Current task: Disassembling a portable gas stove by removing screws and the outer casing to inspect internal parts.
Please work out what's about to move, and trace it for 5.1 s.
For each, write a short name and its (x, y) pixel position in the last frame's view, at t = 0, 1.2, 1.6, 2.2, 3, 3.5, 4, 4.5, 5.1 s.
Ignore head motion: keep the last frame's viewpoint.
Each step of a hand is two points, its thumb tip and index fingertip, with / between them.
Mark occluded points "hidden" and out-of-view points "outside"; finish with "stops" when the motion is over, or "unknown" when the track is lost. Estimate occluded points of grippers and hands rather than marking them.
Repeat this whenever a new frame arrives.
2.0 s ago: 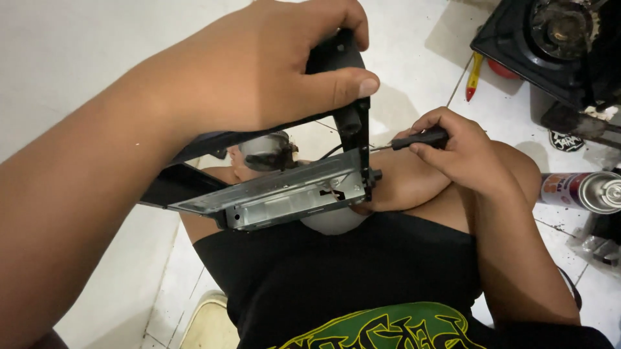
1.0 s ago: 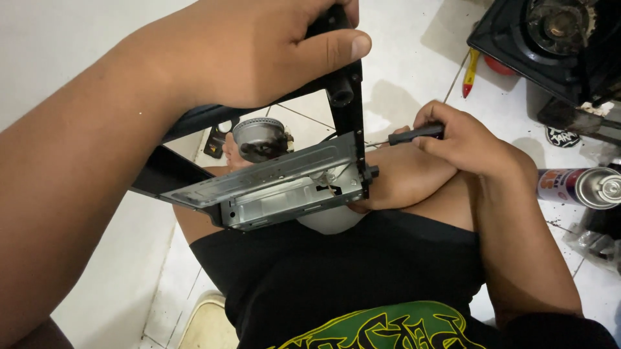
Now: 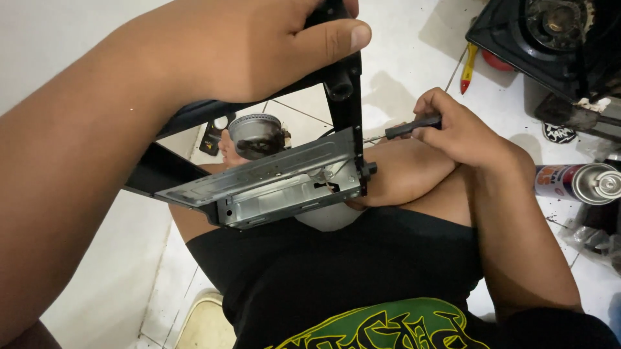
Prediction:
black portable gas stove body: (260, 142) (297, 122) (300, 163) (303, 208) (235, 117) (270, 136) (289, 130) (303, 135) (316, 128)
black-handled screwdriver: (403, 129) (515, 94) hidden hidden hidden (463, 68) (435, 78) (432, 68) (416, 67)
left hand: (353, 29)/(333, 37) (279, 44)/(220, 75) unknown
right hand: (418, 131)/(413, 120) (525, 106)/(509, 93) (511, 120)/(501, 114) (490, 118)/(493, 118) (478, 112)/(475, 108) (417, 76)/(417, 61) (384, 72)/(393, 62) (381, 67)/(388, 55) (384, 47)/(397, 40)

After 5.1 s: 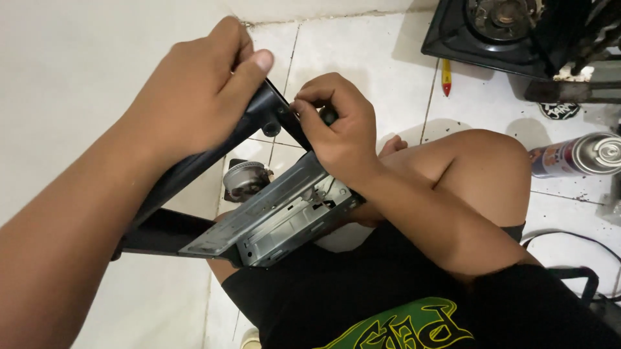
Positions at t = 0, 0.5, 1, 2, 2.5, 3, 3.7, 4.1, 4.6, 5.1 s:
black-handled screwdriver: (328, 116) (331, 115) (344, 118) (345, 111) (341, 112) (332, 149) (333, 153) (331, 153) (335, 126) (346, 152)
left hand: (255, 60)/(242, 67) (288, 58)/(280, 82) (297, 53)/(283, 94) (292, 43)/(279, 89) (290, 44)/(276, 86) (291, 44)/(282, 80) (290, 47)/(279, 80) (290, 49)/(280, 80) (291, 46)/(282, 79) (288, 47)/(277, 83)
right hand: (299, 108)/(302, 102) (306, 108)/(310, 104) (308, 122)/(310, 115) (306, 116)/(310, 106) (302, 111)/(308, 102) (304, 116)/(313, 105) (306, 113)/(312, 106) (305, 119)/(312, 108) (302, 119)/(302, 113) (304, 113)/(312, 103)

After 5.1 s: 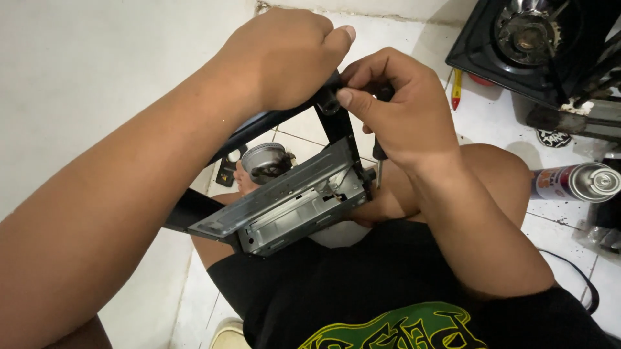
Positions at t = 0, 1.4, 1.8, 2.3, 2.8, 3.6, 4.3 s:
black-handled screwdriver: (380, 145) (431, 144) (414, 157) (396, 168) (377, 152) (389, 167) (391, 163)
right hand: (344, 101)/(355, 91) (421, 154)/(452, 128) (428, 186)/(463, 169) (408, 204)/(442, 206) (391, 180)/(409, 176) (402, 206)/(433, 207) (403, 197)/(432, 204)

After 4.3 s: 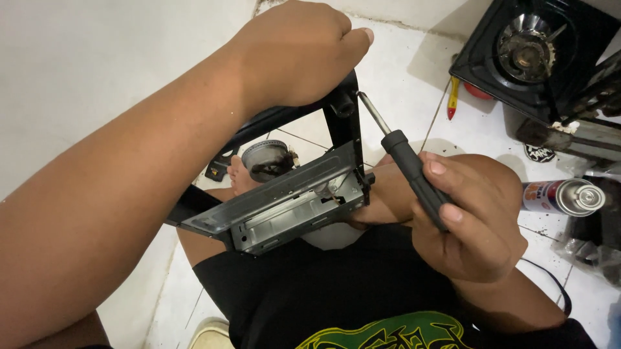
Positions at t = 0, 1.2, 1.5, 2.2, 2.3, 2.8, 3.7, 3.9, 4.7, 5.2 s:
black portable gas stove body: (272, 165) (272, 172) (281, 173) (317, 120) (311, 109) (302, 94) (258, 145) (271, 156) (288, 165) (281, 167)
black-handled screwdriver: (406, 163) hidden hidden (385, 52) (369, 43) (341, 28) (345, 25) (396, 27) (413, 96) (401, 97)
small screw: hidden hidden hidden hidden hidden hidden hidden hidden (371, 83) (355, 86)
left hand: (357, 32)/(329, 67) (356, 47)/(342, 74) (359, 58)/(330, 93) (309, 53)/(276, 95) (296, 52)/(266, 95) (269, 52)/(246, 91) (304, 13)/(287, 65) (325, 6)/(299, 57) (361, 11)/(330, 57) (354, 20)/(327, 66)

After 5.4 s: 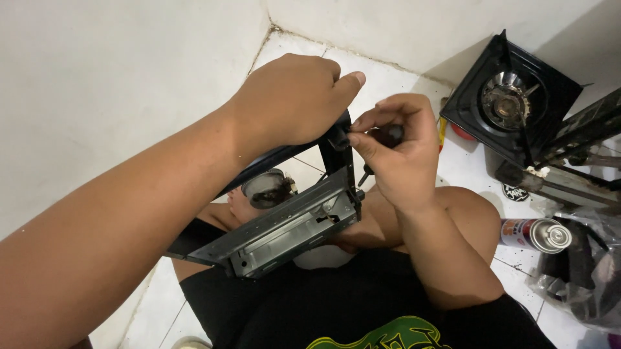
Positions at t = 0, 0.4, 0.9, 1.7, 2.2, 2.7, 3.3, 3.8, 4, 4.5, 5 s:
black portable gas stove body: (274, 199) (274, 200) (276, 202) (278, 202) (278, 202) (279, 205) stops
black-handled screwdriver: (383, 145) (386, 147) (376, 159) (385, 155) (393, 162) hidden hidden hidden hidden hidden (389, 178)
small screw: (348, 131) (351, 132) (354, 135) (358, 139) (360, 142) (358, 144) (363, 151) (363, 153) (364, 158) (364, 154) hidden
left hand: (352, 75)/(323, 109) (354, 82)/(326, 109) (358, 87)/(336, 110) (359, 86)/(332, 114) (359, 86)/(333, 115) (362, 90)/(335, 116) (367, 98)/(335, 123) (367, 102)/(337, 123) (370, 106)/(339, 129) stops
right hand: (349, 139)/(384, 107) (353, 139)/(379, 101) (355, 137)/(366, 115) (361, 148)/(366, 140) (366, 149)/(370, 149) (360, 152)/(361, 154) (365, 159)/(366, 160) (366, 158)/(364, 160) (366, 162)/(366, 167) (362, 166)/(366, 162) (359, 168)/(362, 159)

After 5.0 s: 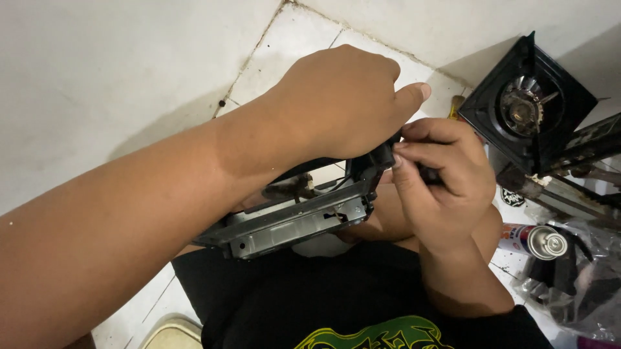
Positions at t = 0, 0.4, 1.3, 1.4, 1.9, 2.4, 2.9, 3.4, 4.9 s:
black portable gas stove body: (299, 196) (296, 196) (293, 185) (293, 185) (291, 183) (289, 181) (289, 180) (294, 176) (305, 178)
black-handled screwdriver: (428, 175) (426, 173) (404, 164) (403, 164) (404, 163) (403, 162) (446, 158) (452, 166) (433, 192)
left hand: (415, 91)/(372, 113) (414, 92)/(370, 113) (417, 73)/(372, 86) (415, 71)/(370, 87) (410, 67)/(366, 81) (410, 64)/(365, 83) (405, 61)/(362, 77) (403, 54)/(362, 76) (412, 56)/(372, 80)
right hand: (394, 161)/(400, 151) (394, 156)/(400, 151) (400, 128)/(411, 124) (398, 127)/(409, 122) (395, 126)/(403, 121) (393, 128)/(402, 120) (444, 164)/(489, 137) (438, 163)/(452, 146) (413, 216)/(466, 223)

